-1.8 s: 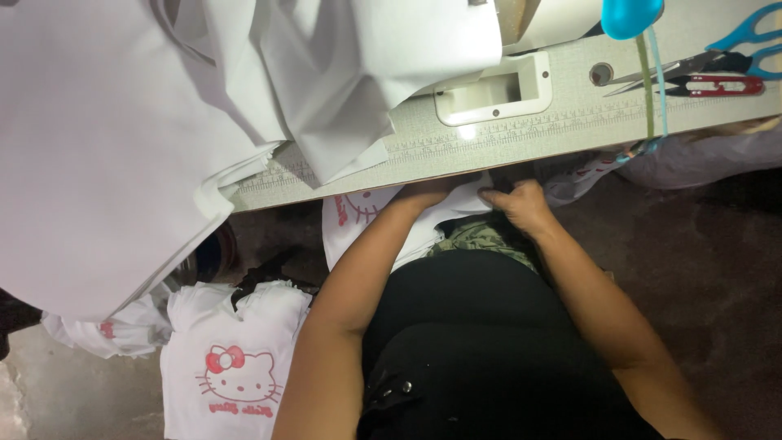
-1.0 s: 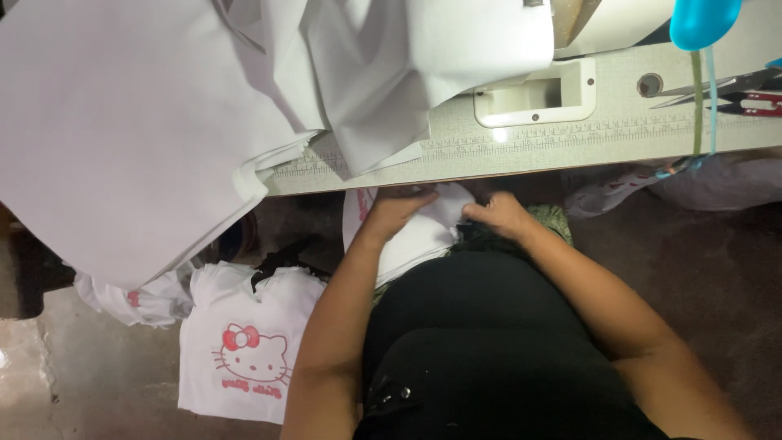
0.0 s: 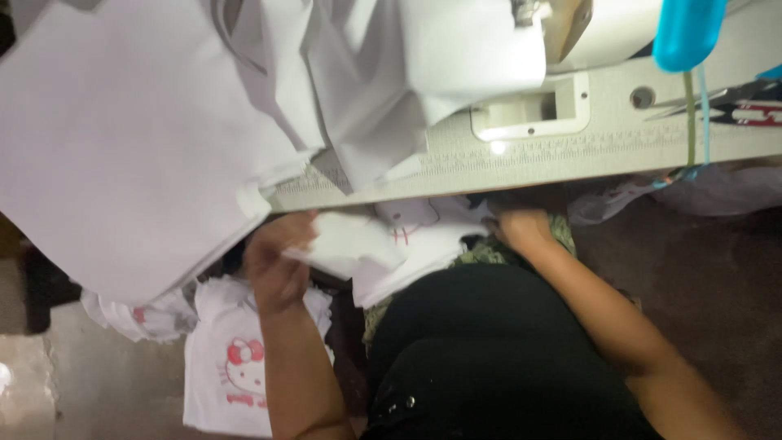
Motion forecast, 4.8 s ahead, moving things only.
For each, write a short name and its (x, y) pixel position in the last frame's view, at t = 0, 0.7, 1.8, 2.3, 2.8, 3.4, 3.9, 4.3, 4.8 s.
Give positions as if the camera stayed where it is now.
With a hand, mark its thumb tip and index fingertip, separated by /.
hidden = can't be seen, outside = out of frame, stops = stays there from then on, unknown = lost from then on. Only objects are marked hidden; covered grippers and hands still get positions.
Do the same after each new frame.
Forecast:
plain white fabric panel: (379, 79) outside outside outside outside outside outside outside hidden
Hello Kitty printed fabric panel: (345, 242) (329, 160) (341, 146) (335, 98) (328, 43) outside outside outside hidden
plain white fabric panel: (134, 141) (134, 141) (134, 141) (134, 141) (134, 141) (122, 158) (149, 131) (280, 75) (332, 75)
left hand: (308, 246)/(299, 249) (542, 99)/(523, 98) (509, 56)/(491, 25) outside unknown
right hand: (484, 221)/(491, 210) (535, 79)/(546, 59) (518, 141)/(524, 115) (532, 98)/(518, 83) (488, 155)/(475, 143) (301, 80)/(276, 39) (325, 131)/(283, 113) (469, 148)/(448, 134) (531, 131)/(555, 81)

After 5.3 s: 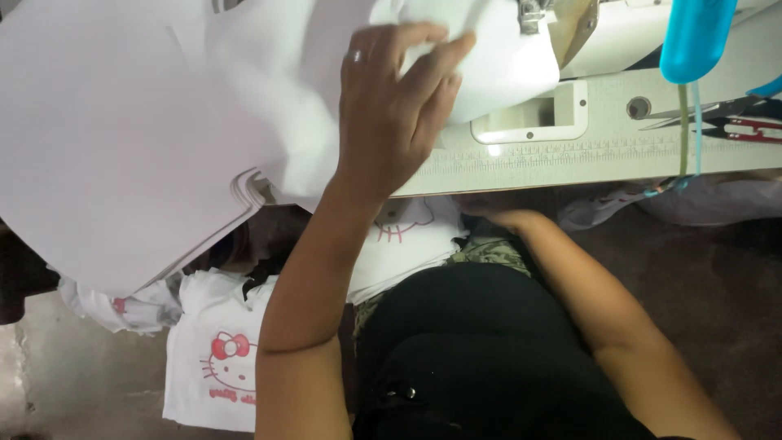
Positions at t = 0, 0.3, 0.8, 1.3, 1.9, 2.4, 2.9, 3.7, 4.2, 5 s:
plain white fabric panel: (312, 73) (343, 89) (343, 89) (343, 89) (343, 89) (343, 89) (343, 89) (335, 35) (328, 31) (315, 4)
Hello Kitty printed fabric panel: (409, 238) (379, 217) (414, 239) (413, 240) (405, 227) (400, 235) (314, 160) (340, 153) (332, 162) (329, 108)
left hand: (449, 70)/(465, 44) (455, 233)/(462, 228) (412, 226)/(409, 213) (444, 214)/(441, 206) (480, 213)/(478, 206) (378, 238)/(375, 221) (457, 67)/(477, 67) (559, 108)/(564, 59) (539, 67)/(519, 53) outside
right hand: (461, 212)/(465, 211) (452, 215)/(461, 204) (440, 213)/(451, 207) (489, 219)/(486, 218) (501, 222)/(511, 221) (453, 232)/(447, 208) (537, 129)/(530, 113) (537, 102)/(543, 97) (523, 132)/(516, 125) (542, 83)/(533, 61)

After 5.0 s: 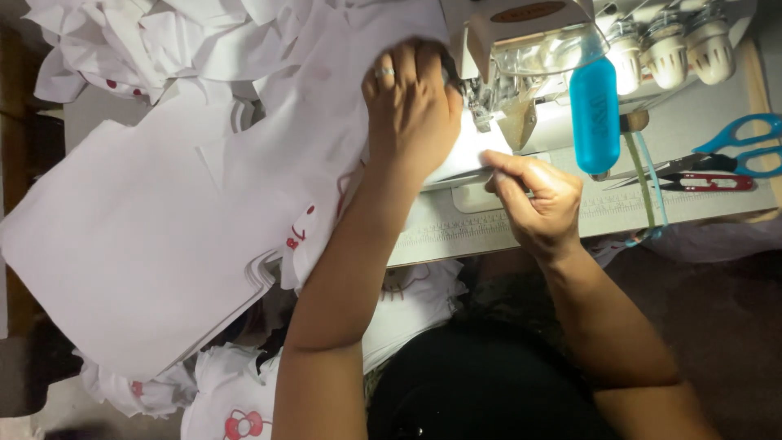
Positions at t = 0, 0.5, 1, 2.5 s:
plain white fabric panel: (312, 122) (404, 83) (394, 54) (394, 54)
Hello Kitty printed fabric panel: (324, 208) (340, 177) (332, 114) (332, 92)
plain white fabric panel: (134, 238) (134, 238) (169, 222) (342, 176)
left hand: (446, 87)/(438, 56) (382, 39)/(385, 51) (281, 218)/(277, 208) (458, 205)/(427, 233)
right hand: (499, 172)/(488, 157) (397, 265)/(378, 247) (286, 151)/(281, 119) (498, 211)/(490, 187)

